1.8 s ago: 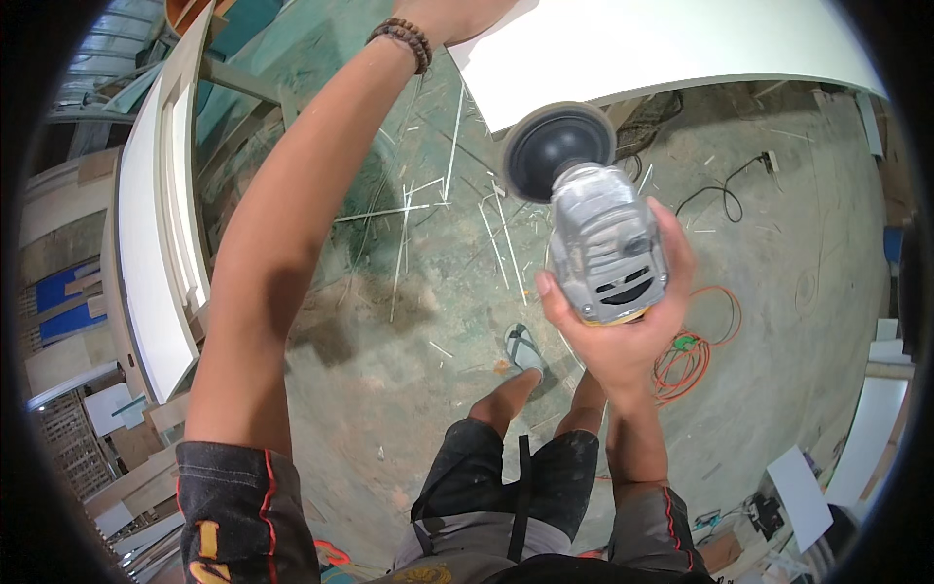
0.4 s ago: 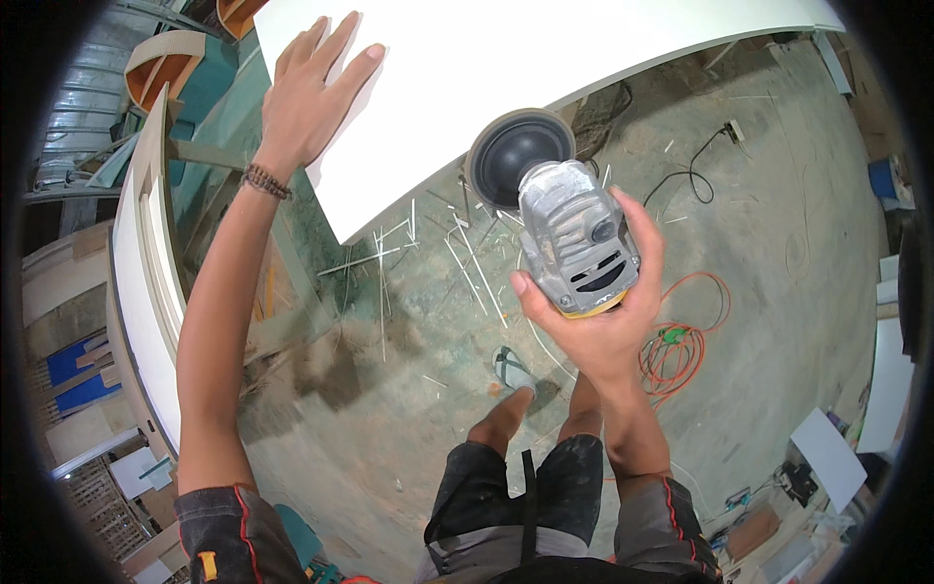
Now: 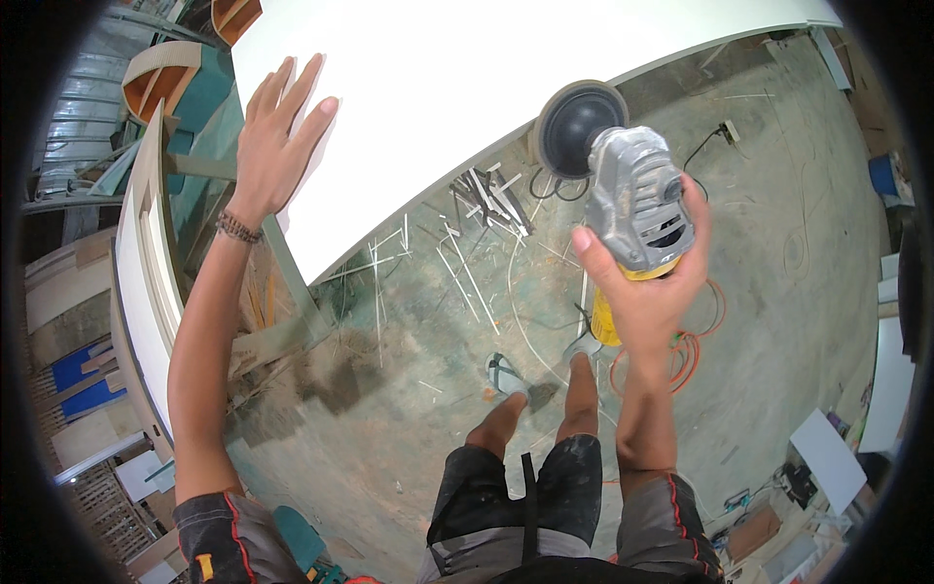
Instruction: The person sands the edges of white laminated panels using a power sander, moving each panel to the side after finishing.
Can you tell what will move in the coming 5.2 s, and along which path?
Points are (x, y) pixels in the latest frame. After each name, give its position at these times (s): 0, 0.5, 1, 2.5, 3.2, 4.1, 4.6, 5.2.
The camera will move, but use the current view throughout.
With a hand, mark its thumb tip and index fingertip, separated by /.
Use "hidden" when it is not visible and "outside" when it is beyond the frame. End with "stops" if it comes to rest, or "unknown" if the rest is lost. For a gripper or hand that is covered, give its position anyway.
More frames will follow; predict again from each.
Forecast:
yellow and grey power sander: (636, 204) (703, 168) (686, 171) (803, 103) (806, 97) (833, 86) stops
left hand: (331, 111)/(314, 62) (355, 87)/(342, 39) outside outside outside outside unknown
right hand: (582, 235)/(667, 174) (660, 191)/(725, 140) (647, 205)/(716, 134) (790, 95)/(805, 89) (795, 109)/(813, 83) (825, 77)/(832, 80) stops

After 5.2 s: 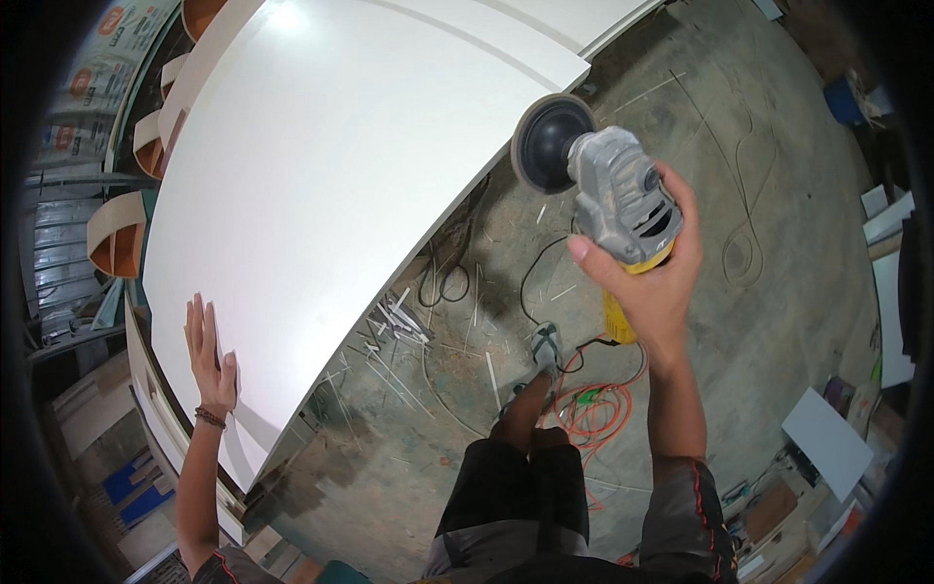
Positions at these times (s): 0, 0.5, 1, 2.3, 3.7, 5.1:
yellow and grey power sander: (625, 204) (678, 231) (768, 400) (696, 562) (436, 578) (403, 564)
white laminated panel: (318, 182) (318, 182) (318, 182) (306, 275) (391, 363) (359, 466)
left hand: (232, 353)/(208, 304) (232, 347)/(212, 304) (427, 356)/(431, 319) (383, 482)/(340, 497) (283, 429)/(244, 390) (282, 431)/(241, 391)
right hand: (578, 243)/(645, 165) (645, 239)/(699, 191) (763, 391)/(803, 361) (708, 568)/(738, 547) (424, 578)/(444, 574) (400, 564)/(410, 562)

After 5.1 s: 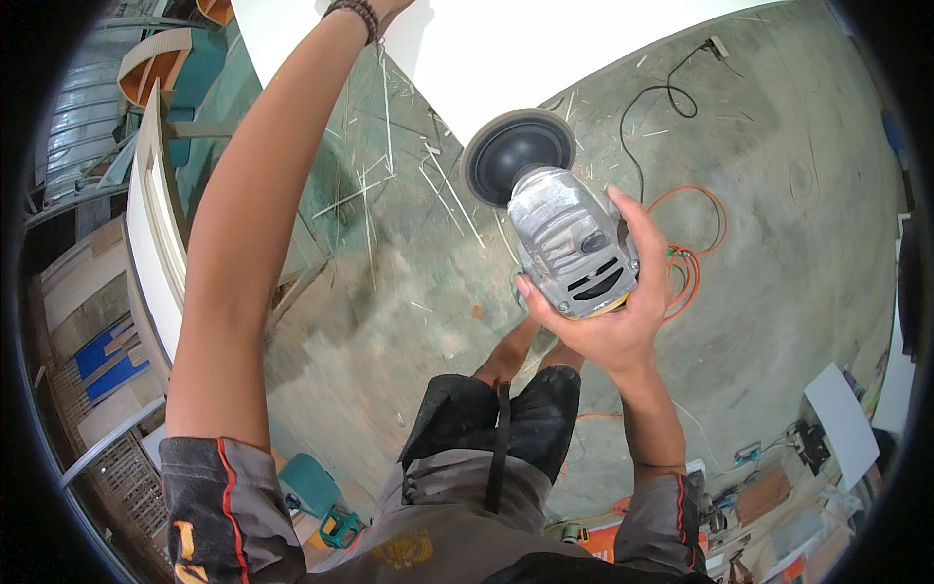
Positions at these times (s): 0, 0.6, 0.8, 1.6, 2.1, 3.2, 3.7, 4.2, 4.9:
yellow and grey power sander: (569, 242) (671, 186) (716, 163) (803, 104) (833, 94) (630, 222) (594, 227) (681, 172) (797, 111)
right hand: (535, 279)/(622, 191) (616, 219)/(706, 150) (662, 187)/(746, 132) (780, 107)/(813, 90) (820, 82)/(835, 83) (595, 266)/(676, 177) (563, 266)/(641, 174) (639, 211)/(717, 136) (775, 114)/(806, 97)

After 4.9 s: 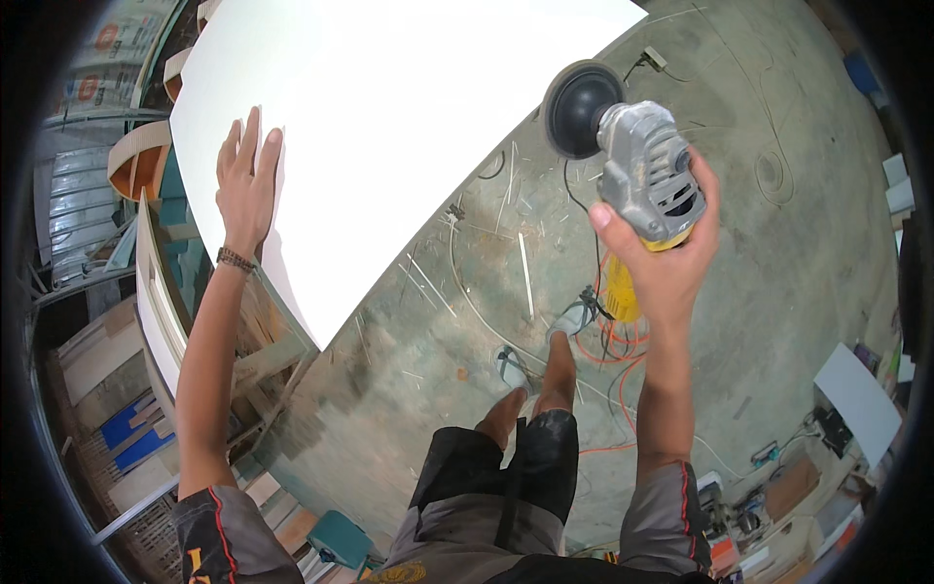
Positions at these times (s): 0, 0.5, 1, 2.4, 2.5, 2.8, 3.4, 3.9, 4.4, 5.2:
yellow and grey power sander: (647, 182) (621, 202) (676, 143) (826, 389) (823, 393) (799, 424) (813, 407) (833, 414) (811, 485) (759, 500)
white laminated panel: (387, 117) (387, 117) (387, 117) (387, 117) (387, 117) (335, 77) (264, 170) (243, 222) (280, 235) (249, 274)
right hand: (598, 212)/(672, 147) (579, 245)/(654, 157) (638, 178)/(698, 111) (838, 377)/(854, 354) (836, 382)/(852, 361) (814, 414)/(825, 400) (839, 384)/(846, 366) (865, 394)/(870, 364) unknown

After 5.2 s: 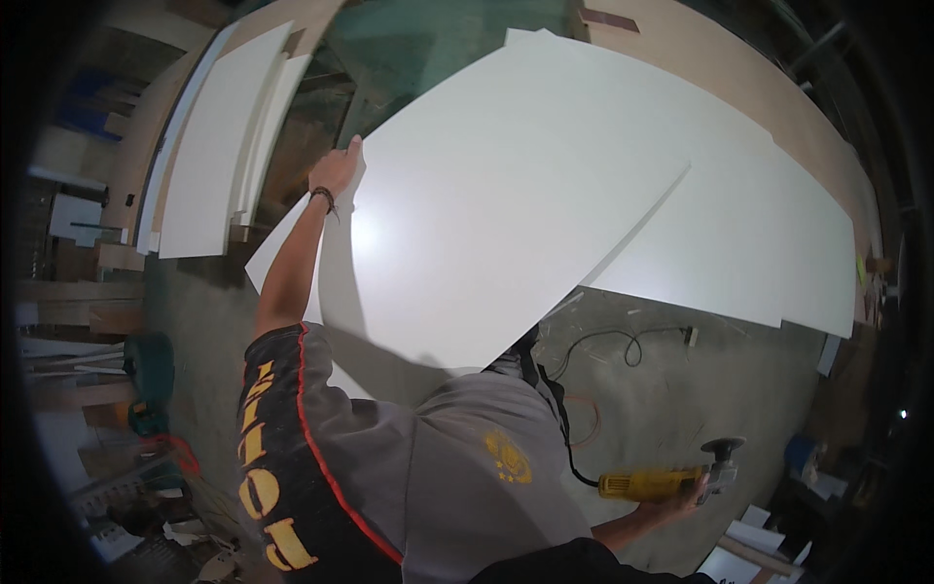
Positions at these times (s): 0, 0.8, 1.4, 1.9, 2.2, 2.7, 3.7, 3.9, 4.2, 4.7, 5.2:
yellow and grey power sander: (679, 482) (633, 523) (547, 484) (483, 424) (459, 416) (490, 427) (500, 448) (478, 440) (505, 430) (573, 427) (577, 402)
white laminated panel: (460, 219) (322, 248) (239, 237) (213, 223) (214, 216) (219, 232) (221, 183) (229, 162) (238, 140) stops
white laminated panel: (700, 241) (700, 241) (700, 241) (700, 241) (700, 241) (700, 241) (700, 241) (700, 241) (700, 241) (653, 193) (614, 191)
left hand: (356, 139)/(345, 157) (211, 245)/(217, 262) (172, 265)/(182, 279) (164, 259)/(165, 276) (168, 263)/(170, 275) (177, 330)/(184, 338) (194, 273)/(190, 292) (190, 242)/(185, 260) (201, 199)/(178, 207) (530, 220)/(512, 178) (519, 221)/(507, 184)
right hand: (706, 476)/(702, 470) (658, 524)/(664, 512) (578, 492)/(591, 476) (498, 429)/(534, 420) (471, 421)/(496, 407) (506, 439)/(531, 427) (513, 447)/(546, 444) (496, 439)/(524, 432) (520, 422)/(536, 417) (579, 419)/(597, 424) (573, 394)/(599, 399)

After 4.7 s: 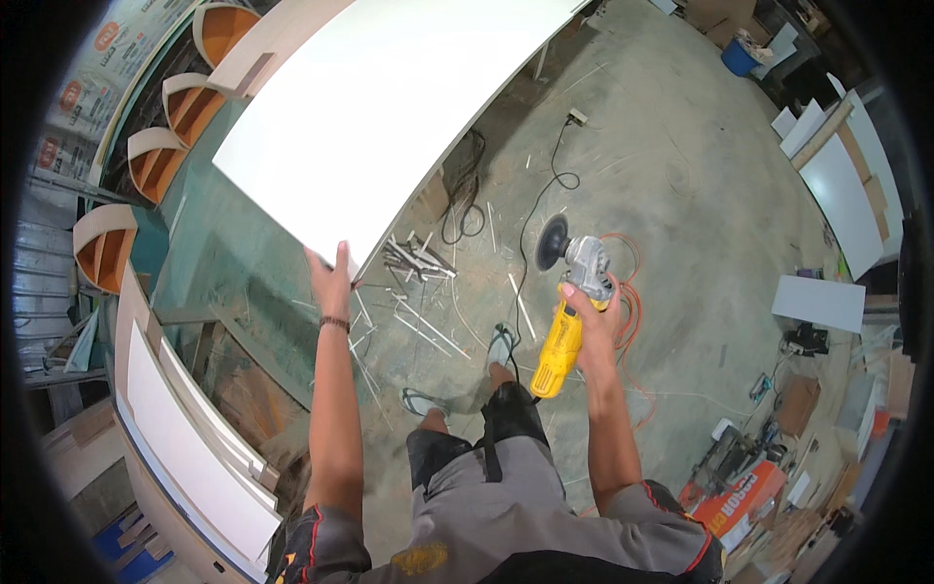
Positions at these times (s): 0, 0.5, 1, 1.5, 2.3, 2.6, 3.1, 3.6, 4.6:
yellow and grey power sander: (576, 299) (553, 282) (499, 287) (423, 317) (426, 296) (413, 310) (436, 271) (469, 222) (526, 136)
white laminated panel: (387, 109) (363, 151) (366, 225) stops
left hand: (342, 245)/(306, 243) (341, 256)/(311, 249) (342, 255)/(301, 241) (360, 184)/(338, 158) (363, 187)/(339, 161) (363, 186)/(339, 160) (358, 186)/(335, 163) (358, 194)/(337, 163) (352, 205)/(332, 172)
right hand: (564, 290)/(591, 270) (536, 282)/(567, 254) (480, 309)/(515, 265) (421, 339)/(431, 290) (416, 322)/(433, 272) (410, 330)/(421, 282) (424, 295)/(445, 247) (451, 244)/(477, 200) (509, 149)/(531, 120)

